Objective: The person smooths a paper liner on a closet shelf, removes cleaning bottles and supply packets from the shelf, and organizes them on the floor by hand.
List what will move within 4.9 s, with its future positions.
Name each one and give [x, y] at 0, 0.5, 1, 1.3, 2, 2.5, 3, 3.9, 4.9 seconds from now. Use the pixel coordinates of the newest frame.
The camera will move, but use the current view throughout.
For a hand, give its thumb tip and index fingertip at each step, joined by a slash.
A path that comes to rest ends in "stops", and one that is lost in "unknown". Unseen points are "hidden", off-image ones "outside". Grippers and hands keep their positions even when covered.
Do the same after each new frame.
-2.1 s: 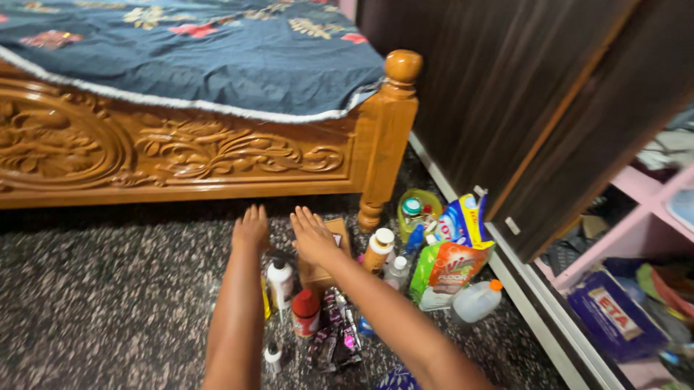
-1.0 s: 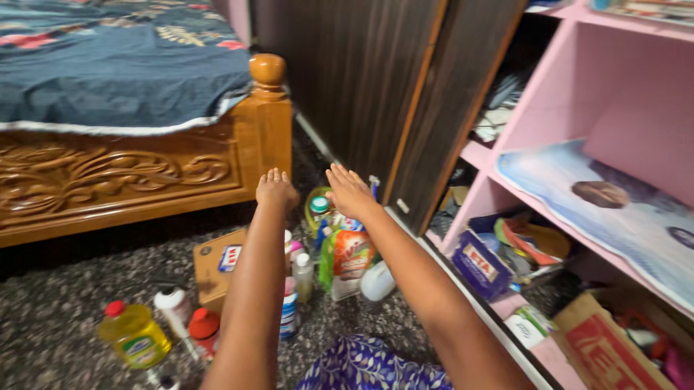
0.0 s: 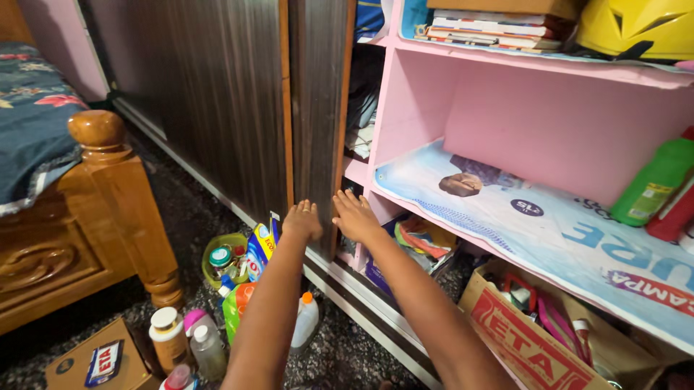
green bottle with red cap: [654, 182] [654, 182] [654, 182] [654, 182] [654, 182] [654, 182] [654, 182] [654, 182] [636, 176]
left hand: [317, 219]/[312, 200] [357, 229]/[357, 209] [407, 227]/[410, 199] [463, 236]/[466, 213] [514, 244]/[512, 230] [516, 246]/[516, 229] [527, 238]/[523, 239] [565, 235]/[572, 230] [578, 260]/[572, 230]
right hand: [334, 221]/[336, 196] [363, 217]/[364, 198] [419, 218]/[421, 198] [474, 229]/[473, 210] [520, 243]/[528, 233] [525, 246]/[532, 244] [531, 250]/[533, 248] [562, 240]/[561, 235] [653, 142]/[666, 124]

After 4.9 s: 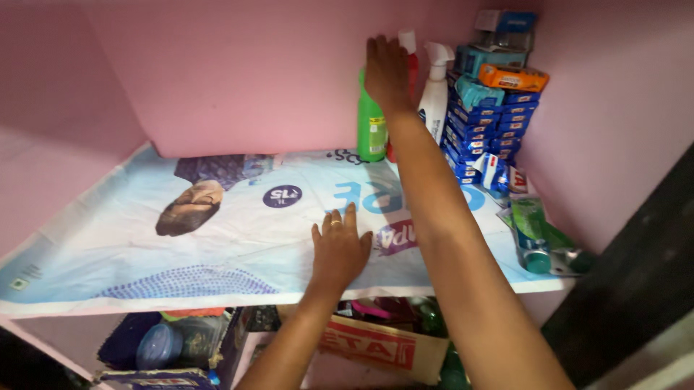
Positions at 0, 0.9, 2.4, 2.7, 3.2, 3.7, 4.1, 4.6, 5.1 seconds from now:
green bottle with red cap: [372, 115] [387, 145] [379, 176] [382, 186] [209, 278] hidden hidden hidden hidden
left hand: [369, 236]/[349, 204] [365, 234]/[347, 200] [365, 254]/[351, 245] [330, 314]/[317, 275] [198, 362]/[124, 305] unknown
right hand: [372, 67]/[372, 43] [396, 137]/[406, 121] [364, 150]/[379, 137] [369, 166]/[394, 154] [210, 205]/[220, 193] unknown

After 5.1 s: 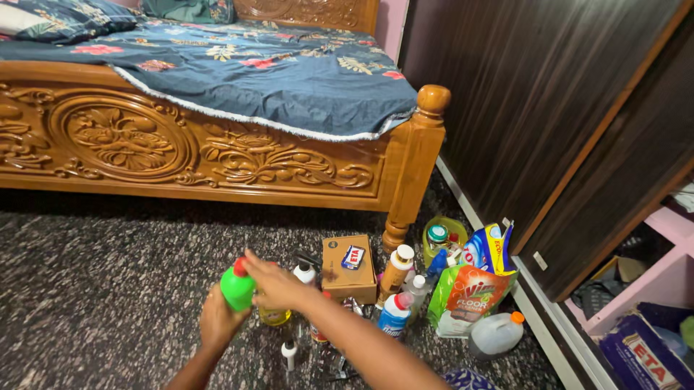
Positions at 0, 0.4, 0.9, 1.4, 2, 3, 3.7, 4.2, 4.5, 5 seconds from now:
green bottle with red cap: [237, 290] [250, 332] [272, 328] [263, 321] [263, 321] hidden hidden hidden hidden hidden
left hand: [251, 305]/[224, 285] [259, 343]/[238, 325] [269, 319]/[279, 275] [242, 280]/[228, 256] [304, 219]/[294, 193] [537, 220]/[540, 195] outside outside outside outside
right hand: [258, 301]/[245, 259] [273, 350]/[255, 311] [283, 342]/[274, 308] [299, 302]/[294, 265] [346, 235]/[351, 208] [568, 231]/[582, 211] outside outside outside outside

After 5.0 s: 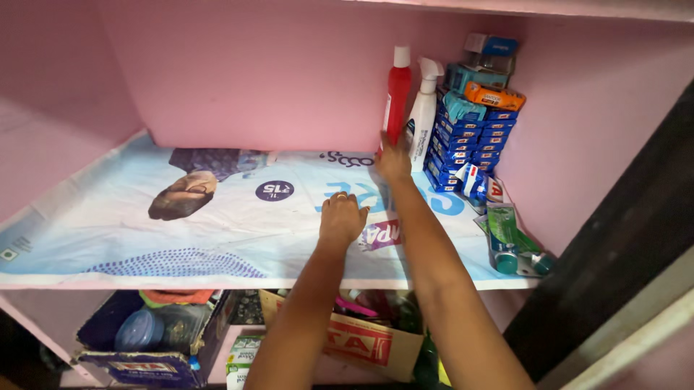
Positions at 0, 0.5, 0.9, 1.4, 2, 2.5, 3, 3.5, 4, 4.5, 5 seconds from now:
red bottle with white cap: [396, 103] [397, 107] [393, 122] [390, 122] [379, 124] [348, 141] [339, 146] [349, 148] stops
left hand: [368, 208]/[352, 201] [370, 209]/[356, 205] [369, 209]/[355, 206] [368, 212]/[356, 203] [369, 212]/[349, 179] [362, 191]/[316, 159] [325, 189]/[307, 161] [336, 191]/[320, 161] stops
right hand: [377, 157]/[384, 130] [380, 163]/[382, 147] [390, 144]/[406, 133] [383, 158]/[397, 144] [371, 160]/[382, 136] [364, 177]/[348, 163] [398, 97]/[395, 76] [401, 100]/[401, 78] [403, 101]/[400, 78] [393, 102]/[403, 81] [415, 96]/[404, 68]

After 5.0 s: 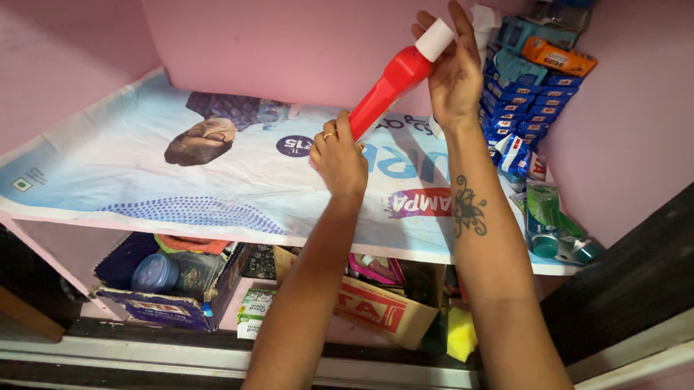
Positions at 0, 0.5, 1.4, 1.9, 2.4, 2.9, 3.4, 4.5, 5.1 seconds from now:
red bottle with white cap: [380, 97] [380, 98] [376, 95] [373, 96] [370, 98] [360, 89] [368, 96] [62, 176] hidden
left hand: [359, 149]/[345, 114] [358, 149]/[344, 113] [359, 146]/[339, 116] [358, 148]/[338, 117] [358, 144]/[337, 118] [362, 140]/[332, 113] [371, 150]/[338, 128] [111, 215]/[64, 145] unknown
right hand: [465, 42]/[454, 7] [435, 44]/[456, 24] [430, 52]/[438, 21] [415, 46]/[446, 26] [417, 46]/[430, 16] [357, 98]/[369, 57] [361, 110]/[370, 72] [59, 177]/[12, 64] unknown

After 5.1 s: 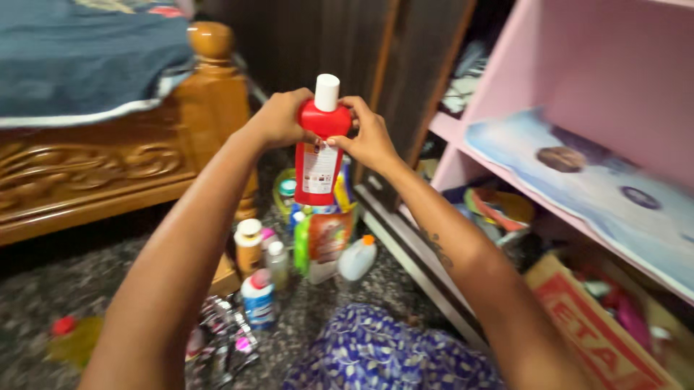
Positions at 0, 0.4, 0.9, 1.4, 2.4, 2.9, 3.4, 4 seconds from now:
red bottle with white cap: [322, 149] [155, 203] outside hidden outside outside outside outside
left hand: [315, 144]/[312, 105] [190, 187]/[184, 144] outside outside outside/[48, 360] outside/[57, 359] [31, 348]/[12, 347] [128, 236]/[106, 214]
right hand: [330, 140]/[338, 103] [206, 183]/[202, 142] outside outside [90, 389]/[41, 353] outside/[56, 353] [72, 346]/[41, 308] [162, 228]/[158, 193]

